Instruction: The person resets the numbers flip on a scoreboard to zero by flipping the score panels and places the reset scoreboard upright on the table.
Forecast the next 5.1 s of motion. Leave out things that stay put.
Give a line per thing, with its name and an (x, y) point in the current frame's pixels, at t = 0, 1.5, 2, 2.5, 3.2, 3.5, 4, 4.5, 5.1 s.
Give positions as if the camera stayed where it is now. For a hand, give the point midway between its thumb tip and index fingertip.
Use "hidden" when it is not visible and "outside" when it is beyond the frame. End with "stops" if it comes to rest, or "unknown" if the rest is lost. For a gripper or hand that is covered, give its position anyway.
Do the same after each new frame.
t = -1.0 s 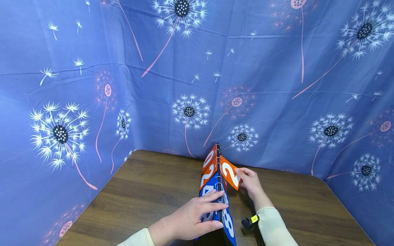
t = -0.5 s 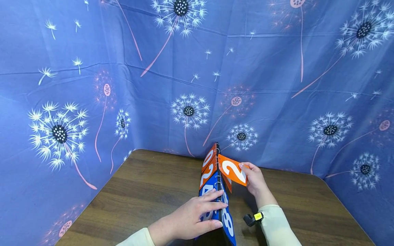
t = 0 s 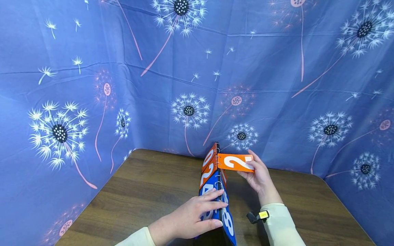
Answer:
right hand: (252, 156) (220, 141) (202, 159) (205, 171) (209, 168) (211, 174) (214, 175) (221, 155) (227, 175)

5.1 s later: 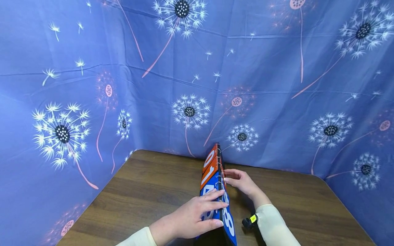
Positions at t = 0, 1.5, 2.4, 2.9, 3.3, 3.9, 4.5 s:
right hand: (228, 176) (242, 170) (251, 156) (240, 145) (213, 144) (205, 167) (202, 169)

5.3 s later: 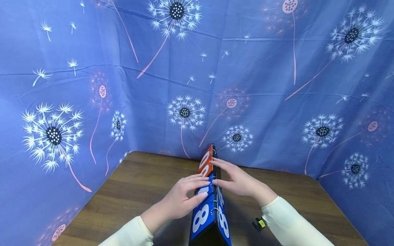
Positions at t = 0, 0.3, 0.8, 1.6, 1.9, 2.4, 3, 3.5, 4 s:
left hand: (212, 190) (211, 171) (217, 158) (221, 162) unknown
right hand: (215, 173) (227, 184) (228, 193) (224, 196) (228, 199) (235, 195) (244, 182) (252, 170) (228, 168)

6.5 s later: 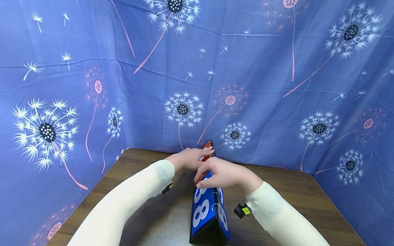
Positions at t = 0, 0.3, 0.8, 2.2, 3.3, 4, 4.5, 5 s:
right hand: (200, 187) (219, 175) (224, 184) (229, 193) (247, 174) (246, 169) (236, 166) (214, 175)

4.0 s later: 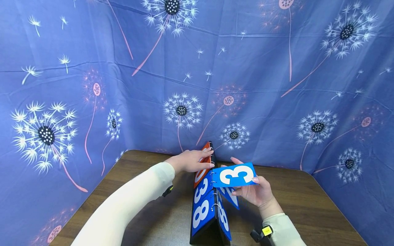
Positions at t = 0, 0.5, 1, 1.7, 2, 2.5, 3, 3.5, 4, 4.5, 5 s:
right hand: (245, 168) (235, 166) (213, 175) (203, 189) (202, 193) (203, 195) (201, 187) (225, 180) (225, 191) (227, 196) (234, 189)

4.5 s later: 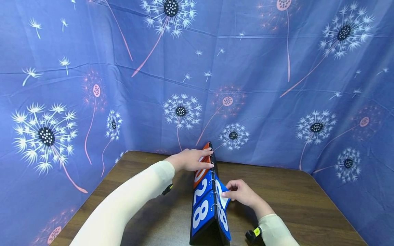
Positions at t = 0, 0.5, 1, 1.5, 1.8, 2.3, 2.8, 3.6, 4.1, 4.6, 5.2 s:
right hand: (227, 196) (233, 189) (246, 172) (242, 161) (214, 170) (200, 188) (201, 195) (227, 178) (222, 186) (223, 191) (237, 186)

